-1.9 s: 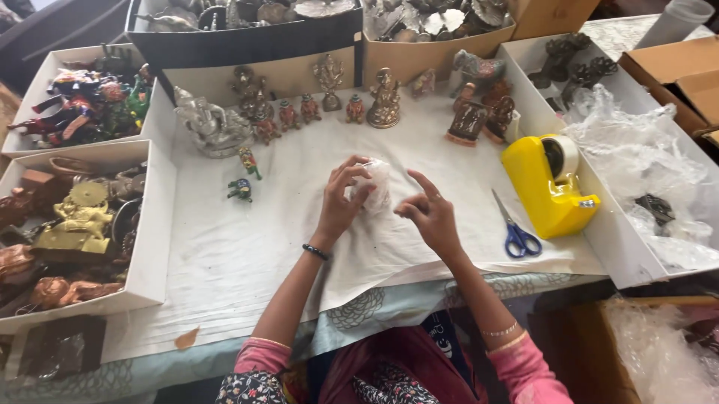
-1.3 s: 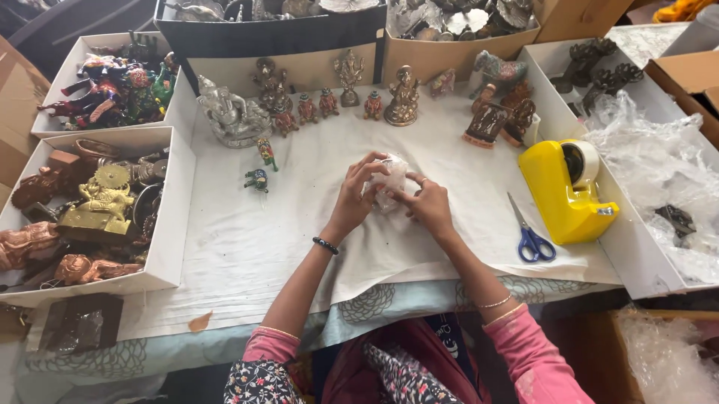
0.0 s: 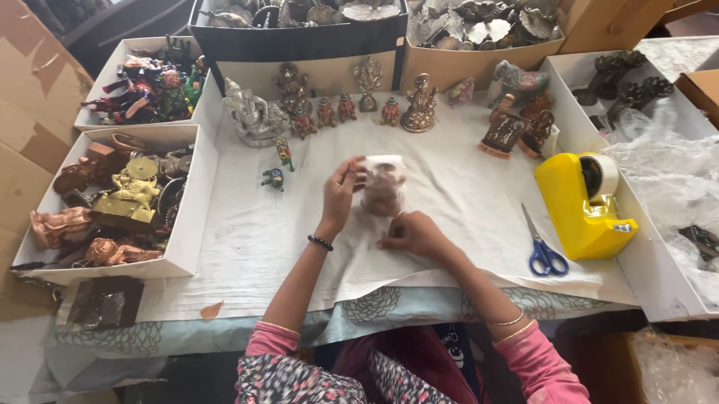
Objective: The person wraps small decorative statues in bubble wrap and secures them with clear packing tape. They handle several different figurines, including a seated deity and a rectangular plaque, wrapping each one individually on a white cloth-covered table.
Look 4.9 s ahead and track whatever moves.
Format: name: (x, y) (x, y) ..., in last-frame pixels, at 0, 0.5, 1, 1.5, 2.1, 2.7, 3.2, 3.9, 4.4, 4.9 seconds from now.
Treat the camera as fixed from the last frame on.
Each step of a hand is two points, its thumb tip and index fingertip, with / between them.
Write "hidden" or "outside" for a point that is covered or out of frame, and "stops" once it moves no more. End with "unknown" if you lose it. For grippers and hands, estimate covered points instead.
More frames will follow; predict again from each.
bubble-wrapped copper statue: (383, 185) (393, 184) (373, 114) (476, 98) (474, 114) (473, 106) stops
rectangular copper plaque: (502, 135) (502, 135) (502, 135) (502, 135) (502, 135) (502, 135) (443, 188) (392, 209) stops
clear bubble wrap sheet: hidden hidden hidden hidden hidden hidden hidden (685, 194) (663, 161) (535, 92)
left hand: (356, 166)/(364, 158) (397, 209)/(383, 166) (390, 130)/(368, 102) (490, 122)/(467, 92) (481, 132)/(466, 94) (504, 145)/(501, 130) (448, 172)/(441, 171) (666, 195)/(670, 180) (651, 142)/(672, 112) (502, 82)/(510, 38)
right hand: (385, 239)/(388, 225) (385, 240)/(379, 229) (396, 232)/(380, 225) (395, 223)/(385, 222) (391, 222)/(382, 214) (394, 223)/(385, 225) (474, 225)/(459, 212) outside (642, 231)/(662, 210) (643, 222)/(658, 219)

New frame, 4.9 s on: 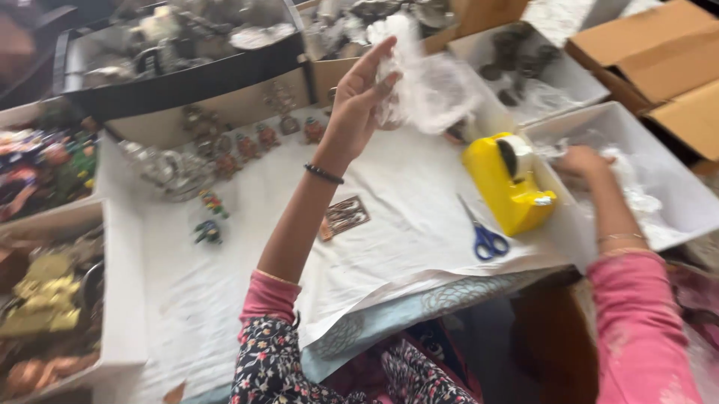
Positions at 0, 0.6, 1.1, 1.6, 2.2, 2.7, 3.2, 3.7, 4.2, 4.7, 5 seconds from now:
clear bubble wrap sheet: (425, 84) (266, 194) (320, 212) (335, 216) (331, 216) (325, 203) (320, 181) (275, 174) (252, 198) (315, 174) (303, 192)
small clear bubble wrap piece: hidden hidden hidden (0, 246) (40, 299) (28, 319) stops
left hand: (392, 79)/(388, 36) (356, 262)/(370, 260) (291, 224)/(254, 194) (71, 291)/(62, 276) (64, 348)/(66, 319) (309, 233)/(277, 198) (261, 194)/(256, 190) (293, 220)/(287, 215) (314, 231)/(290, 211) (257, 212)/(263, 189) (265, 216)/(256, 195)
right hand: (553, 166)/(565, 160) (307, 218)/(295, 183) (331, 190)/(316, 178) (332, 171)/(328, 163) (331, 172)/(324, 163) (333, 160)/(318, 157) (380, 147)/(353, 135) (349, 162)/(333, 159) (331, 193)/(319, 197) (341, 194)/(337, 174) (336, 198)/(332, 184)

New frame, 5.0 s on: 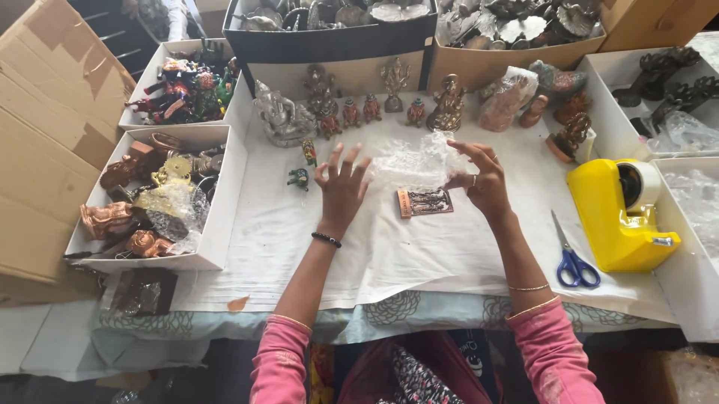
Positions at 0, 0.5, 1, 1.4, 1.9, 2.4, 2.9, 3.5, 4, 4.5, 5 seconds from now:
rectangular copper plaque: (425, 201) (425, 201) (442, 195) (462, 175) (504, 167) (460, 184) (417, 193) (429, 189) (436, 182) (433, 191) (421, 184)
clear bubble wrap sheet: (413, 164) (427, 150) (347, 157) (348, 168) (428, 182) (407, 201) (419, 199) (422, 200) (426, 196) (421, 201) (419, 198)
left hand: (367, 181)/(368, 158) (370, 190)/(381, 179) (371, 207)/(371, 205) (376, 192)/(392, 188) (459, 221)/(457, 188) (448, 214)/(430, 181) (417, 218)/(400, 175) (416, 221)/(397, 171) (416, 216)/(398, 177) (417, 219)/(397, 178) (420, 212)/(416, 179)
right hand: (443, 179)/(444, 163) (468, 161)/(459, 153) (431, 205)/(431, 198) (456, 185)/(464, 180) (516, 151)/(485, 139) (446, 167)/(436, 173) (443, 177)/(432, 173) (447, 170)/(438, 163) (451, 166)/(441, 160) (450, 167)/(444, 157) (466, 177)/(439, 164)

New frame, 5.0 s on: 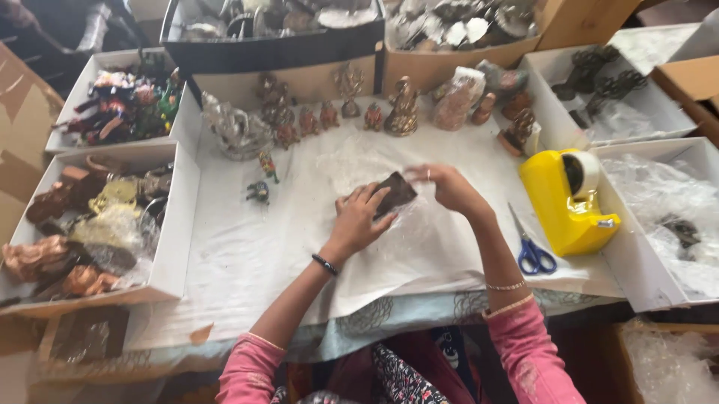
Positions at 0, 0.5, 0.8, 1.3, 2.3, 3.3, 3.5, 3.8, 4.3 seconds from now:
rectangular copper plaque: (392, 194) (394, 207) (395, 208) (393, 204) (400, 199) (398, 210) (398, 211) (400, 189) (380, 183)
clear bubble wrap sheet: (391, 208) (393, 219) (388, 195) (390, 189) (387, 182) (395, 197) (393, 194) (393, 176) (380, 178)
left hand: (393, 222)/(386, 190) (397, 224)/(389, 194) (393, 210)/(391, 198) (367, 192)/(357, 166) (391, 214)/(391, 186) (390, 179)/(398, 163) (385, 170)/(391, 149) (386, 150)/(384, 139) (381, 157)/(381, 145)
right hand: (434, 184)/(407, 174) (439, 255)/(425, 254) (433, 208)/(427, 204) (408, 175)/(411, 172) (408, 213)/(402, 188) (406, 217)/(398, 198) (414, 227)/(401, 201) (413, 183)/(402, 177) (399, 189)/(395, 172)

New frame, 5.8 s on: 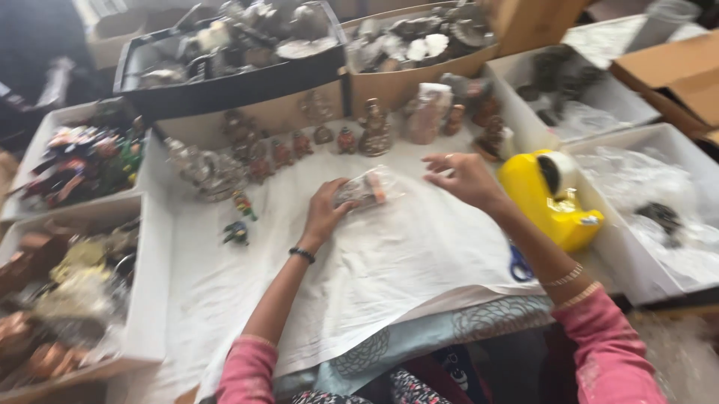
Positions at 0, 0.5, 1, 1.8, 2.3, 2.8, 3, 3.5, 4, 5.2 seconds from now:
rectangular copper plaque: (363, 191) (359, 197) (361, 197) (361, 197) (360, 196) (356, 195) (355, 192) (348, 190) (356, 187) (326, 209)
clear bubble wrap sheet: (366, 189) (363, 194) (365, 195) (364, 195) (363, 195) (359, 193) (357, 190) (349, 188) (356, 186) (327, 206)
left hand: (357, 205)/(347, 181) (359, 210)/(351, 190) (359, 210)/(351, 191) (358, 209)/(351, 191) (357, 210)/(349, 192) (349, 210)/(341, 191) (349, 210)/(341, 190) (342, 206)/(336, 186) (347, 209)/(338, 189) (328, 185)/(327, 183)
right hand: (427, 178)/(424, 158) (583, 202)/(596, 207) (587, 209)/(584, 210) (590, 221)/(599, 219) (575, 228)/(598, 210) (435, 228)/(445, 189) (362, 206)/(370, 173) (359, 191)/(363, 171) (357, 207)/(378, 174) (369, 210)/(351, 191)

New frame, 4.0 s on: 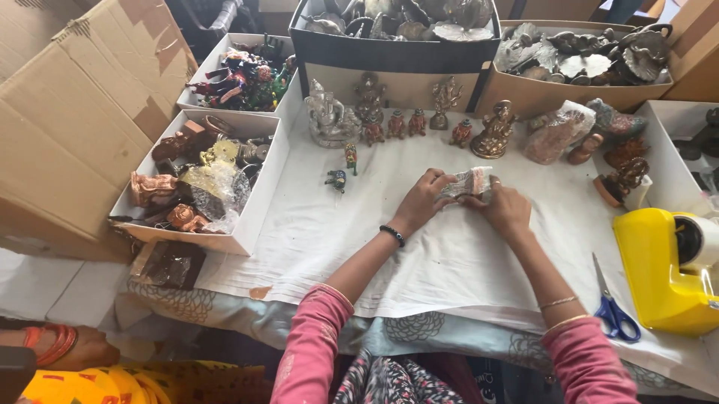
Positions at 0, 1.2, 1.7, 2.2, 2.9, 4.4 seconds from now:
rectangular copper plaque: (469, 184) (440, 192) (453, 201) (456, 205) (452, 205) (437, 197)
clear bubble wrap sheet: (470, 183) (441, 190) (455, 197) (458, 201) (454, 201) (440, 193)
left hand: (452, 201)/(453, 179) (452, 171)/(452, 168) (464, 192)/(461, 169) (456, 181)/(443, 173) (450, 190)/(451, 181) (445, 209)/(452, 206)
right hand: (461, 204)/(495, 181) (477, 210)/(466, 185) (468, 196)/(468, 190) (472, 193)/(490, 183) (466, 200)/(472, 187) outside

